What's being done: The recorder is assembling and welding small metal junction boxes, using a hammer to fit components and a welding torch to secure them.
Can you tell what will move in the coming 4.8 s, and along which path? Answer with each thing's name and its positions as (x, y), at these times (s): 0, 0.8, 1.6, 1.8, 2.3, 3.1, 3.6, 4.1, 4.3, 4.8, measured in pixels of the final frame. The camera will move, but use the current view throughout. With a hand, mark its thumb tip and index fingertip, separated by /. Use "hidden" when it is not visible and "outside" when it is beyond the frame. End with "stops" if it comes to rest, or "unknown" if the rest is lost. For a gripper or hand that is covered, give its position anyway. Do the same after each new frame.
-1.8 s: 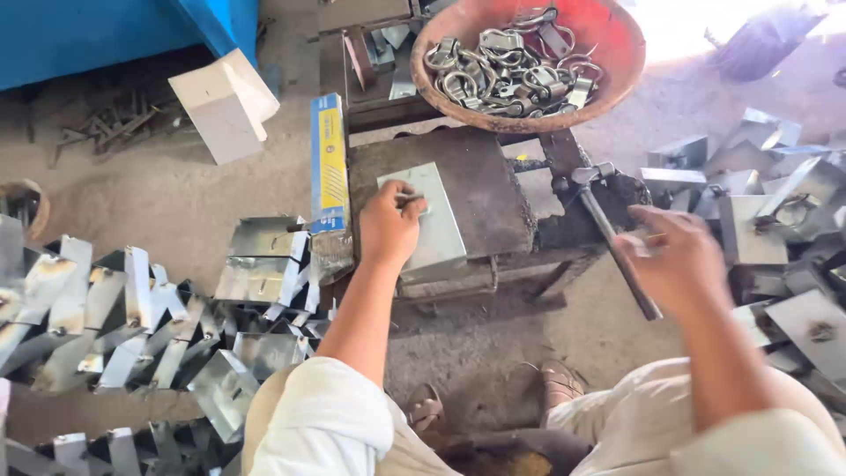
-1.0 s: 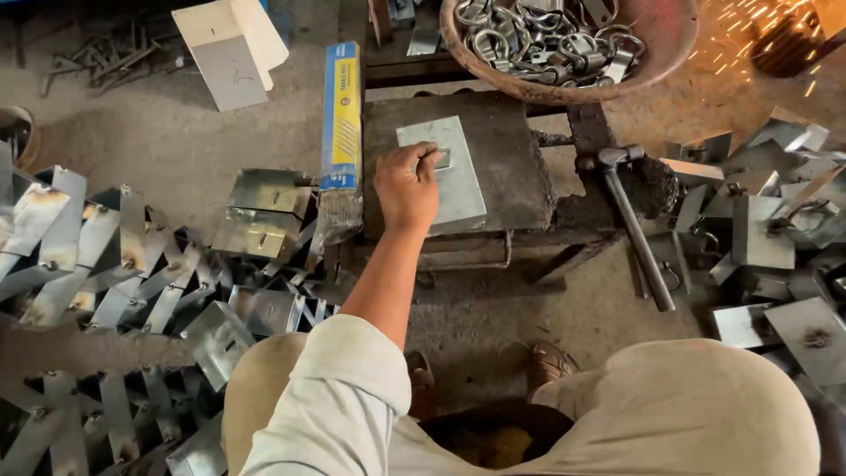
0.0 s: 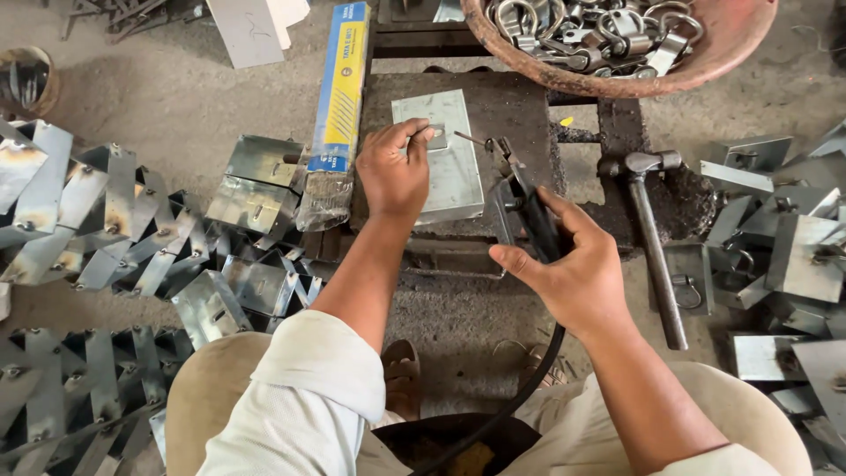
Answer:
metal box with ring latch: (442, 156) (440, 151) (436, 151) (438, 151) (440, 153) (415, 162) (456, 166) (450, 199) (452, 193) (455, 187)
black welding electrode holder: (529, 209) (523, 213) (518, 213) (516, 211) (595, 179) (701, 197) (724, 193) (606, 236) (572, 240) (561, 241)
left hand: (428, 131)/(425, 124) (426, 131)/(427, 124) (414, 132)/(416, 127) (419, 128)/(417, 123) (422, 125)/(417, 117) (380, 198)/(364, 187) (386, 228)/(482, 234) (407, 244)/(390, 149) (397, 249)/(387, 150) (395, 240)/(388, 152)
right hand: (498, 252)/(537, 195) (492, 260)/(535, 198) (483, 259)/(522, 196) (483, 256)/(520, 192) (598, 192)/(607, 167) (730, 198)/(704, 198) (760, 197)/(726, 200) (595, 264)/(614, 218) (557, 287)/(589, 227) (548, 289)/(571, 227)

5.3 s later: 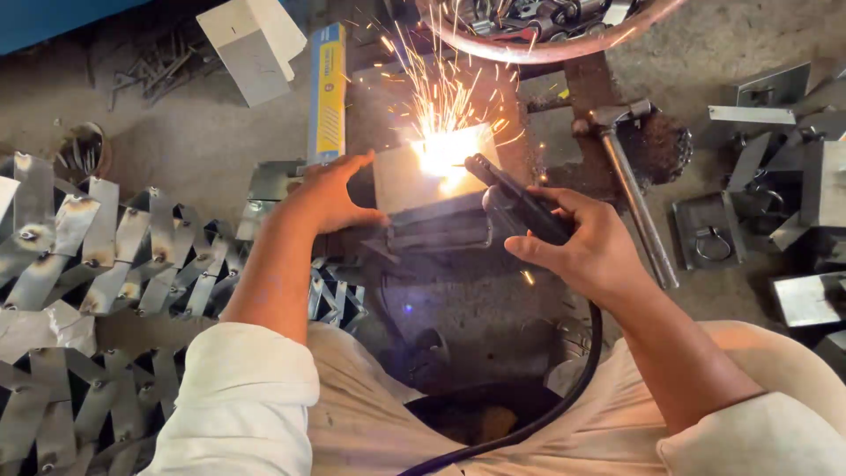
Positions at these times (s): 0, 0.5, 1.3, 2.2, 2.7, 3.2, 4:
metal box with ring latch: (434, 173) (438, 173) (453, 181) stops
black welding electrode holder: (518, 205) (519, 207) (604, 215) (439, 270) (419, 262) (439, 262) (436, 259)
left hand: (383, 228)/(367, 154) (384, 232)/(367, 155) (533, 418)/(535, 370) (560, 411)/(590, 364) (573, 394)/(569, 370) (560, 404)/(588, 351) (569, 407)/(591, 350)
right hand: (510, 247)/(527, 198) (511, 250)/(529, 199) (600, 253)/(616, 195) (434, 301)/(445, 259) (426, 305)/(434, 260) (442, 298)/(452, 255) (438, 295)/(450, 246)

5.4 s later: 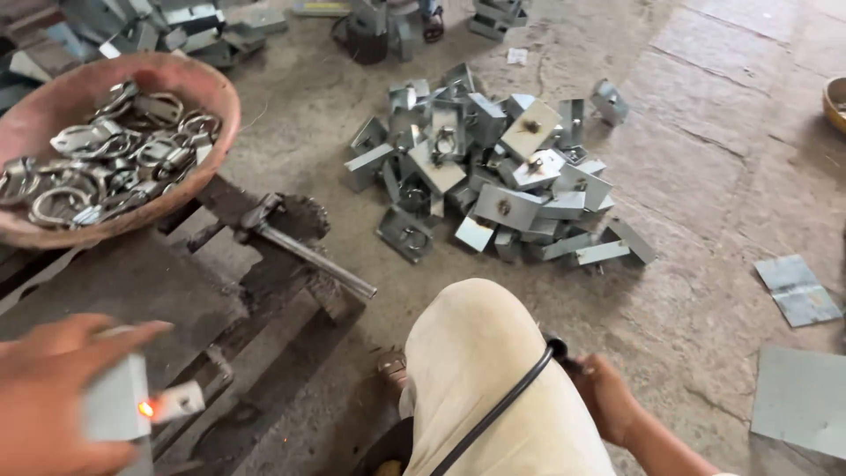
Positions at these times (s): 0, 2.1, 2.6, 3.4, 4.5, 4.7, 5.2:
slotted metal box: hidden outside (200, 388) (230, 368) (192, 411) (190, 407) (210, 400)
steel ring latch: hidden hidden hidden (180, 180) (125, 398) (137, 395) (168, 382)
ball-peen hammer: (307, 251) (307, 251) (307, 251) (307, 251) (316, 242) (314, 234) (302, 178)
left hand: (129, 431)/(146, 318) outside (189, 376)/(173, 354) (198, 191)/(167, 193) (101, 373)/(96, 377) (112, 369)/(105, 374) (135, 359)/(134, 358)
right hand: (575, 361)/(534, 367) (329, 344)/(329, 316) (275, 377)/(290, 369) (279, 350)/(290, 342) (337, 261)/(347, 235) (343, 259)/(350, 233) (363, 268)/(357, 237)

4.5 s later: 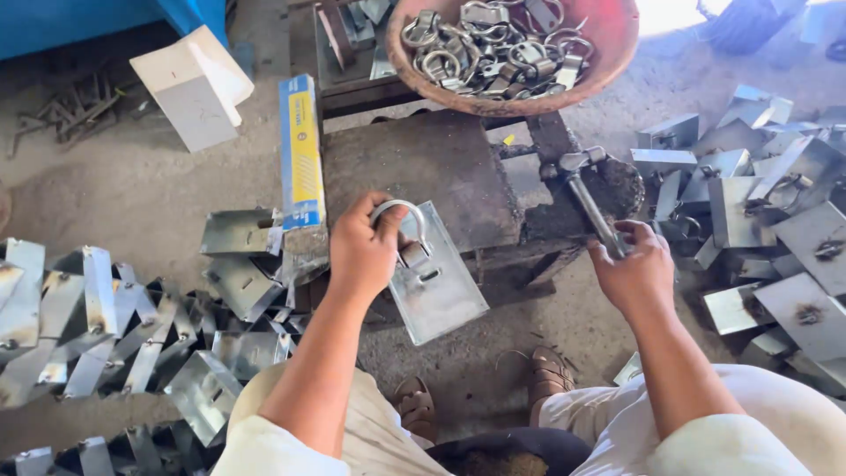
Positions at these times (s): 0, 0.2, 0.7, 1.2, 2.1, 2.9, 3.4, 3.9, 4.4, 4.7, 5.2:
slotted metal box: (434, 278) (438, 275) (441, 278) (441, 272) (410, 206) (410, 216) (403, 206) stops
steel ring latch: (404, 235) (414, 240) (426, 243) (429, 230) (385, 173) (403, 199) (396, 191) stops
black welding electrode holder: hidden hidden hidden hidden hidden hidden hidden (771, 319) (511, 226) (489, 235) (475, 235)
ball-peen hammer: (595, 214) (593, 206) (691, 159) (518, 306) (587, 205) (587, 229) stops
left hand: (405, 209)/(397, 208) (415, 211)/(406, 211) (420, 212)/(416, 210) (421, 208)/(414, 204) (399, 225)/(387, 229) (403, 199)/(398, 190) (384, 190)/(386, 183) (379, 189)/(383, 185) (375, 190)/(377, 183) (379, 189)/(377, 186) (383, 191)/(382, 189)
right hand: (594, 243)/(619, 225) (596, 244)/(617, 224) (652, 274)/(667, 242) (552, 362)/(559, 328) (614, 262)/(632, 230) unknown

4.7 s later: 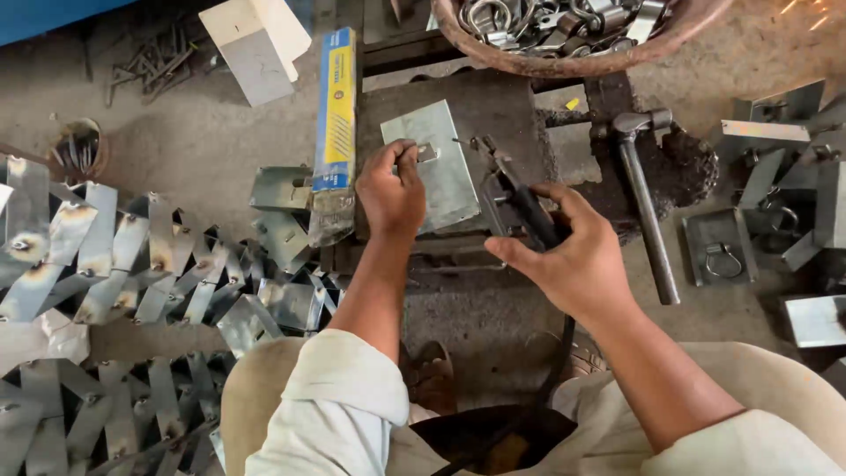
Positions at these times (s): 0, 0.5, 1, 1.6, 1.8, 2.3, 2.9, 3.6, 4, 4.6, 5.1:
black welding electrode holder: (522, 205) (507, 204) (504, 205) (508, 204) (509, 203) (512, 205) (511, 205) (511, 206) (513, 206) (528, 182) (540, 162)
right hand: (491, 247)/(533, 195) (479, 252)/(520, 199) (479, 255)/(519, 200) (481, 253)/(520, 196) (482, 253)/(518, 197) (483, 255)/(514, 202) (484, 251)/(521, 190) (486, 250)/(522, 203) (487, 249)/(518, 197) (483, 244)/(513, 197) (524, 197)/(553, 166)

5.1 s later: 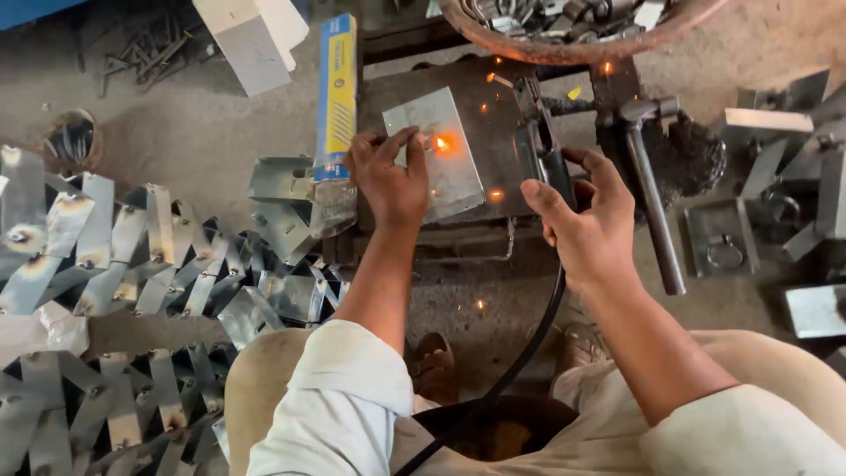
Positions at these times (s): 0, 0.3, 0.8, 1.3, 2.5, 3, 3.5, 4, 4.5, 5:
slotted metal box: (436, 155) (433, 160) (412, 159) (407, 178) (407, 191) (407, 187) (406, 183) (404, 181) (397, 196) (397, 196)
steel ring latch: (430, 141) (428, 145) (409, 142) (397, 143) (404, 183) (405, 182) (402, 184) (399, 186) stops
black welding electrode holder: (543, 152) (561, 153) (595, 143) (625, 151) (477, 210) (482, 210) (482, 209) (485, 209) (527, 166) (547, 215)
left hand: (420, 139)/(414, 131) (358, 142)/(351, 128) (475, 198)/(382, 174) (362, 242)/(454, 224) (365, 246)/(347, 157) (369, 241)/(349, 154) (373, 238)/(352, 149) (374, 235)/(352, 147) (383, 238)/(341, 136) (518, 419)/(536, 353)
right hand: (527, 186)/(557, 156) (545, 175)/(572, 146) (588, 169)/(616, 151) (630, 169)/(645, 156) (467, 261)/(498, 200) (476, 256)/(499, 199) (475, 255)/(490, 198) (475, 256)/(494, 195) (540, 187)/(535, 174) (555, 242)/(570, 185)

